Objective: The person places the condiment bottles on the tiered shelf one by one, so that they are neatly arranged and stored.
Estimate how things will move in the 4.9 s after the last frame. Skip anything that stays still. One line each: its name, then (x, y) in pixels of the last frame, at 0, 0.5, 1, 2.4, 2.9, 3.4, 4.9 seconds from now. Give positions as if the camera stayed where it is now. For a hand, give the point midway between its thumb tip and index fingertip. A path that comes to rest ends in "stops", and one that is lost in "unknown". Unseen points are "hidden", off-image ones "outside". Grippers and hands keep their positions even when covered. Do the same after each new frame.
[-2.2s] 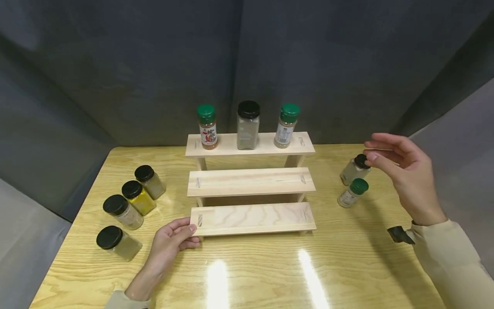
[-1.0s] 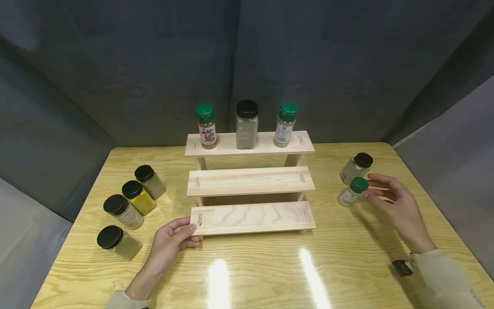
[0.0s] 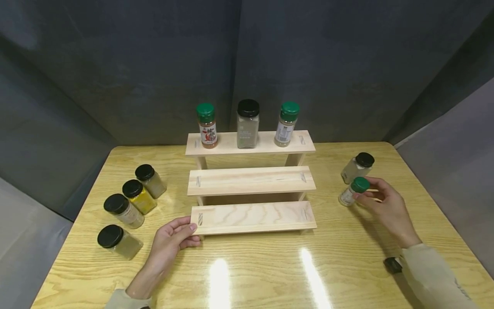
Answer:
small green-capped shaker with white label: (354, 191) (355, 190) (359, 177) (291, 160) (269, 161) (257, 163) (251, 167)
right hand: (363, 187) (363, 186) (367, 173) (300, 153) (277, 153) (263, 156) (257, 161)

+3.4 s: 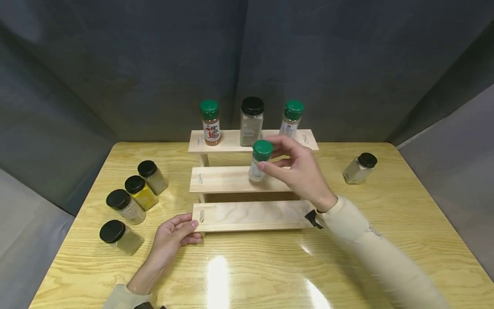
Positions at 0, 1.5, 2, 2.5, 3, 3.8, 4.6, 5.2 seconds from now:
right hand: (267, 154) (260, 160) (261, 159) (275, 159) (301, 160) (350, 155) (375, 150) (377, 150)

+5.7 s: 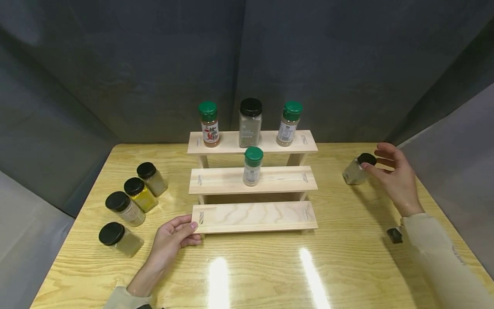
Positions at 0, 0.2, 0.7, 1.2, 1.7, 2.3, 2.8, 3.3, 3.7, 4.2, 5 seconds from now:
square black-capped jar of pale gray spice: (358, 170) (358, 170) (359, 169) (358, 168) (358, 168) (359, 169) (363, 165) (362, 163) (352, 162) (335, 164) (309, 163)
right hand: (374, 154) (373, 156) (370, 160) (369, 163) (368, 163) (368, 165) (372, 161) (373, 158) (364, 158) (347, 157) (320, 155)

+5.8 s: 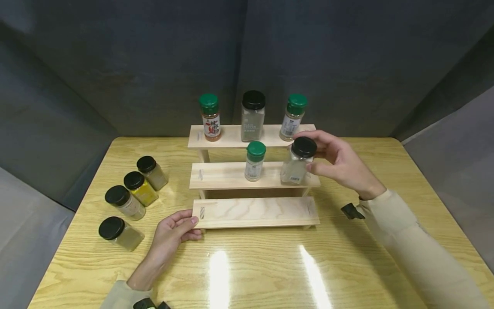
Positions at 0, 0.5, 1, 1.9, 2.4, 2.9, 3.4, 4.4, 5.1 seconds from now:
right hand: (307, 152) (302, 152) (301, 153) (303, 152) (321, 152) (340, 169) (333, 194) (319, 203) (319, 203)

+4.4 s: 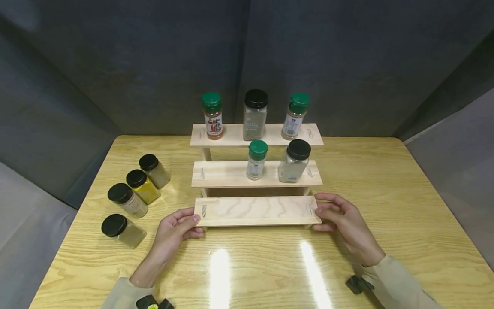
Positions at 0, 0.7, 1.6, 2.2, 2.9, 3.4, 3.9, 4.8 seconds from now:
square black-capped jar of tan powder: (123, 231) (123, 231) (123, 231) (123, 231) (125, 231) (127, 236) (134, 224) (184, 176)
left hand: (207, 213) (206, 215) (172, 224) (118, 220) (133, 228) (136, 232) (141, 223) (186, 176)

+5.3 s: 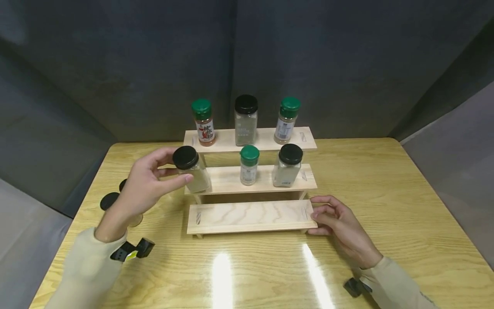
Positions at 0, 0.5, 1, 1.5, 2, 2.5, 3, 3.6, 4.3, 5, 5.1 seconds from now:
square black-capped jar of tan powder: (193, 170) (203, 165) (207, 165) stops
left hand: (200, 167) (211, 162) (215, 161) (214, 162) (208, 162) (185, 179) (153, 193) (98, 193) (115, 198) (135, 210) (135, 210)

